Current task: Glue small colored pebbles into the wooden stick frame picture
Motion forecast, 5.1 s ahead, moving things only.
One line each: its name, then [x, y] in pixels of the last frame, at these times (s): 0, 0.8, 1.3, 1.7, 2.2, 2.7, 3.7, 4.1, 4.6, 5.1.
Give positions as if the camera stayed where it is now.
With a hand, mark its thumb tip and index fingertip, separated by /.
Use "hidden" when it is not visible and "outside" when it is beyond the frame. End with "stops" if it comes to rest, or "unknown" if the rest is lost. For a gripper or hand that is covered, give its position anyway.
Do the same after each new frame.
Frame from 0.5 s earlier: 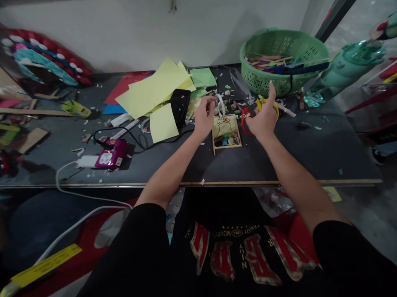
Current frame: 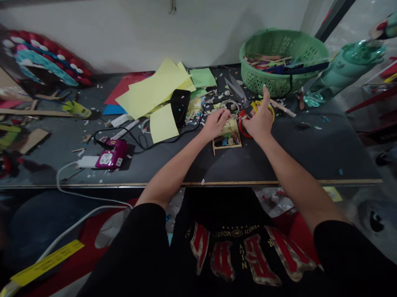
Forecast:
scissors with red and yellow handles: [248, 107] [249, 107] [249, 106] [250, 105] [250, 104] [242, 110] [236, 114] stops
white tape roll: [230, 109] [229, 109] [228, 108] [229, 108] [229, 108] [200, 105] [196, 106] stops
left hand: [228, 112]/[230, 119] [219, 105]/[219, 113] [214, 111]/[211, 113] [212, 109]/[209, 112] [221, 118]/[221, 117] [209, 98]/[210, 97] [219, 108]/[220, 115] [221, 111]/[219, 119] [221, 107]/[221, 117] [217, 102]/[218, 113]
right hand: [246, 114]/[265, 88] [247, 112]/[266, 87] [247, 111]/[266, 87] [248, 112]/[266, 87] [247, 112]/[269, 85] [239, 119]/[265, 86] unknown

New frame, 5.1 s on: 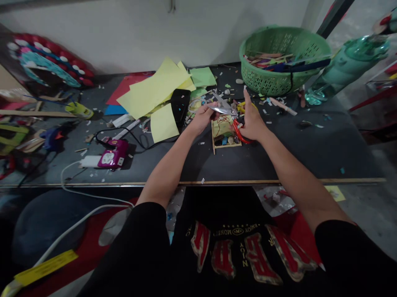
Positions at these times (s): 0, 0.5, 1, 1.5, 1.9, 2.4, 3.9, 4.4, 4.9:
scissors with red and yellow handles: [234, 115] [234, 116] [234, 115] [235, 115] [246, 103] [257, 109] [262, 110] stops
small wooden stick piece: hidden hidden hidden hidden hidden [214, 135] [226, 116] stops
left hand: [216, 101]/[217, 112] [218, 104]/[217, 115] [218, 102]/[216, 116] [219, 103]/[220, 116] [212, 105]/[212, 110] [215, 146]/[218, 140] [232, 119]/[232, 120] [231, 123]/[233, 121] [230, 118]/[233, 118]
right hand: [231, 128]/[247, 88] [235, 129]/[243, 92] [236, 128]/[244, 92] [238, 126]/[243, 95] [245, 117]/[259, 90] [256, 115]/[278, 87] [231, 118]/[233, 94] [232, 122]/[230, 104] [231, 118]/[231, 98]

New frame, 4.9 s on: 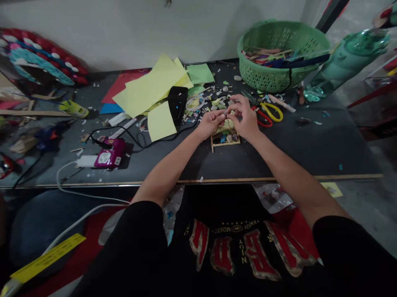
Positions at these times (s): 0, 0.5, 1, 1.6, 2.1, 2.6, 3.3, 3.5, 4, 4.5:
left hand: [228, 116]/[231, 115] [229, 117]/[229, 121] [228, 115]/[230, 118] [227, 112]/[226, 120] [227, 116]/[231, 118] [229, 121]/[228, 125] [228, 115]/[229, 120] stops
right hand: [229, 115]/[229, 95] [229, 117]/[227, 102] [229, 116]/[227, 102] [229, 114]/[235, 92] [230, 116]/[231, 94] [226, 120]/[224, 102] [228, 114]/[226, 95] [230, 114]/[233, 91] [229, 115]/[229, 97] [229, 115]/[227, 100]

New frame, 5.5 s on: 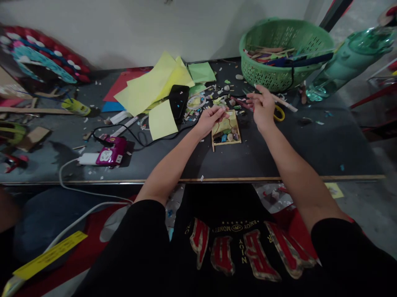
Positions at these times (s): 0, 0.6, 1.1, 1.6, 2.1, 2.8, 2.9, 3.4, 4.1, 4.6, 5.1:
small wooden stick piece: [225, 111] [223, 110] [227, 111] [227, 111] [228, 110] [226, 113] [224, 113] [217, 117] [223, 118] [223, 116] [223, 110]
left hand: [227, 107]/[229, 111] [225, 106]/[229, 110] [227, 110]/[230, 113] [228, 111]/[231, 111] [228, 113]/[231, 108] [229, 113]/[229, 118] [228, 112]/[228, 112] [228, 114]/[226, 112] [226, 118]/[226, 117] [228, 115]/[226, 117] [225, 109]/[227, 112]
right hand: [255, 93]/[255, 86] [240, 103]/[248, 88] [233, 110]/[230, 111] [230, 112]/[229, 113] [230, 111]/[232, 113] [228, 116]/[232, 90] [228, 115]/[234, 88] [227, 116]/[236, 89] [227, 119]/[231, 96] [226, 117]/[231, 92] [229, 114]/[235, 87]

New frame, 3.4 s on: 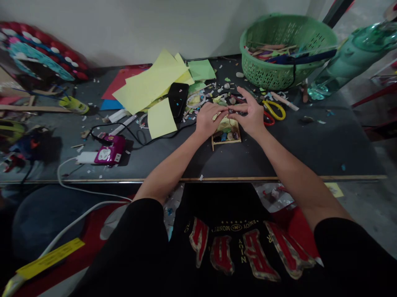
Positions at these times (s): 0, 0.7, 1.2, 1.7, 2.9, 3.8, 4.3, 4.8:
small wooden stick piece: [217, 116] [223, 116] [223, 115] [223, 109] [222, 116] hidden hidden hidden
left hand: [228, 112]/[226, 111] [226, 117]/[225, 116] [228, 113]/[226, 115] [225, 107]/[227, 111] [225, 118]/[225, 117] [227, 110]/[225, 115] [228, 113]/[226, 117] [217, 106]/[218, 117]
right hand: [227, 115]/[236, 87] [227, 117]/[231, 95] [225, 116]/[231, 90] [229, 113]/[235, 85] [225, 117]/[231, 91] [232, 112]/[237, 87] [233, 107]/[235, 92] [235, 107]/[232, 93]

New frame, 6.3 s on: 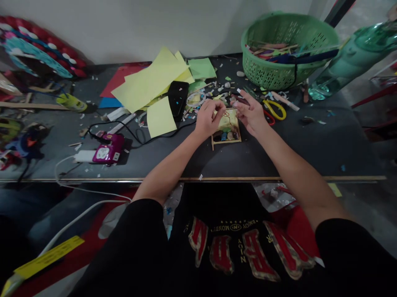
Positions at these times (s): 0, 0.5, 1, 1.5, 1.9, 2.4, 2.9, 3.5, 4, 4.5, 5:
small wooden stick piece: [215, 112] [199, 104] hidden hidden hidden hidden hidden [210, 111] [220, 115] [222, 117] [219, 114]
small piece of white tape: [239, 91] [235, 88] [232, 90] [233, 89] [239, 83] hidden hidden [234, 92] [235, 91] [231, 96] [232, 94]
left hand: [225, 109]/[223, 111] [209, 96]/[210, 99] [211, 98]/[207, 104] [210, 99]/[208, 86] [225, 112]/[229, 107] [226, 117]/[231, 114] [228, 117]/[227, 117] [215, 104]/[223, 91] [225, 113]/[229, 105] [224, 114]/[229, 109] [227, 112]/[230, 106]
right hand: [236, 105]/[235, 89] [237, 105]/[235, 88] [240, 109]/[233, 89] [233, 112]/[233, 88] [227, 118]/[238, 84] [227, 122]/[233, 89] [226, 122]/[234, 90] [234, 109]/[235, 89] [231, 112]/[235, 89] [230, 115]/[232, 94] [233, 107]/[235, 92]

